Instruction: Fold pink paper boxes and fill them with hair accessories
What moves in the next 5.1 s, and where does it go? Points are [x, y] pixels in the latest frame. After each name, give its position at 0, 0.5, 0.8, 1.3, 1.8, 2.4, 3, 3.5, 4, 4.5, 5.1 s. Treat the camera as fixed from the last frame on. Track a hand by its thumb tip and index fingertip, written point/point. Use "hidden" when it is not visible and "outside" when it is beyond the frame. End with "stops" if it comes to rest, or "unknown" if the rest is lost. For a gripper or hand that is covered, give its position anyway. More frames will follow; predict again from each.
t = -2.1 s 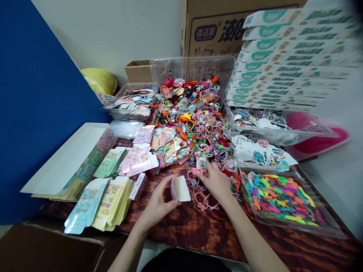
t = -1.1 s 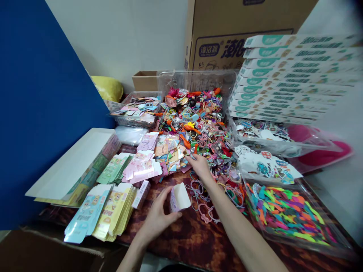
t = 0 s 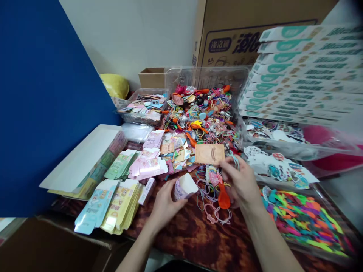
pink-purple paper box: [184, 188] [190, 193] [192, 192] [191, 192] [189, 191] [194, 199] [202, 200] [194, 198] [192, 198] [193, 198] [196, 200]
tan hair clip card: [209, 154] [203, 188] [195, 190] [192, 189] [190, 188] [194, 199] [203, 199] [194, 197] [192, 197] [193, 197] [197, 199]
small pale teal hair accessory: [234, 161] [220, 190] [219, 182] [198, 187] hidden hidden hidden hidden hidden hidden hidden
left hand: [184, 198]/[180, 179] [191, 201]/[189, 179] [192, 204]/[189, 183] [190, 203]/[186, 183] [191, 202]/[183, 181] [193, 208]/[190, 185] [201, 208]/[198, 184] [195, 209]/[191, 185] [192, 209]/[188, 185] [193, 209]/[188, 185] [194, 211]/[192, 186]
right hand: [218, 158]/[224, 164] [212, 189]/[218, 196] [212, 182]/[215, 189] [203, 181]/[200, 182] [266, 191]/[261, 192] [287, 194]/[289, 199] [285, 199]/[288, 200] [284, 197]/[286, 196] [284, 195]/[286, 195] [279, 195]/[271, 191] [290, 190]/[288, 191]

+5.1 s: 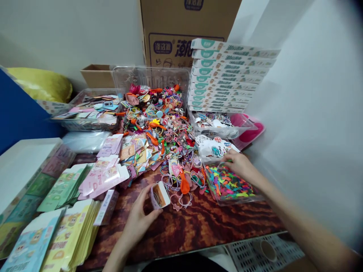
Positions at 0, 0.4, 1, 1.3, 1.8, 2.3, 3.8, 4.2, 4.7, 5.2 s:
pink-purple paper box: [159, 196] [165, 197] [168, 194] [162, 195] [158, 196] [155, 193] [165, 207] [165, 206] [164, 201] [167, 207]
tan hair clip card: [160, 196] [165, 196] [168, 191] hidden hidden hidden hidden hidden hidden hidden
teal and white sticker: [227, 159] [223, 161] [181, 175] [165, 189] [161, 192] hidden hidden hidden hidden hidden
left hand: [159, 208]/[155, 185] [163, 209]/[160, 185] [165, 205]/[162, 185] [163, 203]/[158, 186] [161, 202]/[155, 185] [160, 199]/[151, 184] [162, 207]/[158, 195] [161, 206]/[158, 191] [162, 202]/[152, 182] [164, 204]/[162, 188]
right hand: [223, 164]/[222, 165] [222, 165]/[227, 161] [184, 175]/[186, 168] [173, 187]/[168, 192] [162, 181]/[161, 185] [162, 194]/[159, 188] [170, 189]/[169, 177] [168, 197]/[166, 192] [165, 191]/[164, 182] [163, 192]/[164, 191]

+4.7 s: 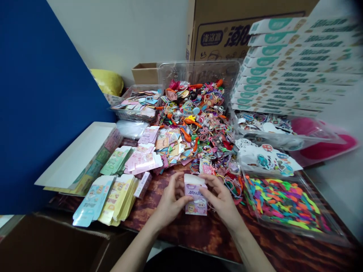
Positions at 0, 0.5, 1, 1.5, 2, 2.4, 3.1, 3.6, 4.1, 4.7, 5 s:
pink-purple paper box: [196, 196] [197, 202] [197, 204] [193, 204] [174, 207] [147, 180] [147, 188] stops
left hand: [193, 196]/[185, 175] [195, 199]/[194, 184] [194, 199]/[191, 178] [190, 197]/[188, 179] [171, 197]/[178, 184] [145, 195]/[151, 174] [131, 171]/[134, 168] [133, 165]/[136, 166] [142, 209]/[140, 198] [138, 170]/[131, 156] [158, 135]/[148, 126]
right hand: [199, 187]/[197, 178] [196, 187]/[196, 187] [197, 186]/[199, 192] [199, 189]/[194, 188] [185, 194]/[181, 187] [177, 192]/[174, 190] [168, 192]/[165, 191] [165, 191]/[161, 189] [147, 180]/[144, 173] [162, 180]/[158, 177] [175, 204]/[170, 203]

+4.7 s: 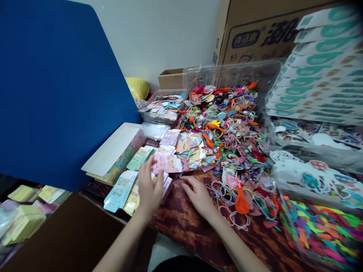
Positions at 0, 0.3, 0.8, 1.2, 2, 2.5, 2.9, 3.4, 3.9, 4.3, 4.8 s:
pink-purple paper box: [171, 138] [174, 135] [171, 129] [225, 176] [223, 232] [226, 226] [228, 229] [219, 228] [212, 231] [212, 229] [210, 199]
left hand: [161, 169]/[155, 156] [180, 139]/[170, 129] [176, 135]/[169, 130] [218, 185]/[219, 163] [229, 222]/[231, 223] [215, 212]/[221, 216] [217, 222]/[222, 207] [209, 219]/[212, 200] [205, 220]/[210, 201] [205, 219]/[213, 201] [204, 207]/[197, 180]
right hand: [182, 184]/[177, 180] [194, 211]/[188, 208] [199, 218]/[193, 215] [234, 192]/[233, 177] [234, 218]/[223, 206] [239, 212]/[233, 209] [240, 213]/[240, 218] [227, 212]/[225, 214] [221, 209]/[217, 213] [223, 215]/[213, 208] [217, 195]/[214, 188]

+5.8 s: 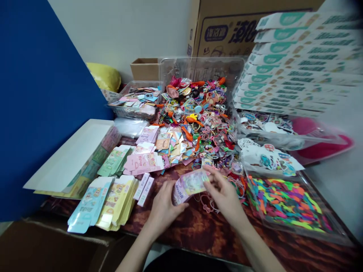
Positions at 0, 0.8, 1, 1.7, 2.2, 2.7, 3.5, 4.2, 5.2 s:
pink-purple paper box: [181, 192] [189, 196] [185, 194] [183, 196] [189, 197] [188, 198] [196, 199] [199, 201] [209, 198]
pastel printed card: [196, 181] [189, 194] [185, 192] [184, 194] [189, 195] [188, 196] hidden hidden hidden
small pink hair accessory packet: hidden [213, 170] [235, 171] [227, 178] [244, 178] [233, 186] [222, 191] hidden hidden
left hand: [184, 203]/[179, 183] [188, 210]/[184, 187] [184, 207]/[180, 185] [182, 211]/[180, 187] [188, 214]/[185, 187] [187, 213]/[184, 188] [195, 212]/[193, 190] [198, 210]/[198, 189] [209, 208]/[204, 187]
right hand: [205, 179]/[203, 166] [214, 169]/[218, 172] [232, 170]/[232, 171] [223, 177]/[219, 180] [229, 176]/[226, 177] [235, 184]/[226, 181] [208, 189]/[209, 185] [211, 197]/[198, 186] [316, 157]/[313, 159]

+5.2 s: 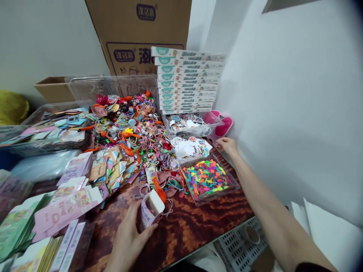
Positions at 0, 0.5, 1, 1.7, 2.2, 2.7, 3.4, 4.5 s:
pink-purple paper box: [151, 209] [148, 216] [148, 210] [141, 213] [140, 215] [139, 218] [151, 217] [143, 221]
round teal sticker: [219, 145] [209, 162] [196, 186] [197, 175] [212, 192] [205, 191] [208, 184] [146, 216]
left hand: [152, 220]/[145, 200] [147, 228]/[141, 206] [147, 222]/[143, 200] [142, 225]/[135, 203] [141, 228]/[135, 206] [138, 231]/[133, 208] [151, 234]/[146, 206] [144, 230]/[137, 209]

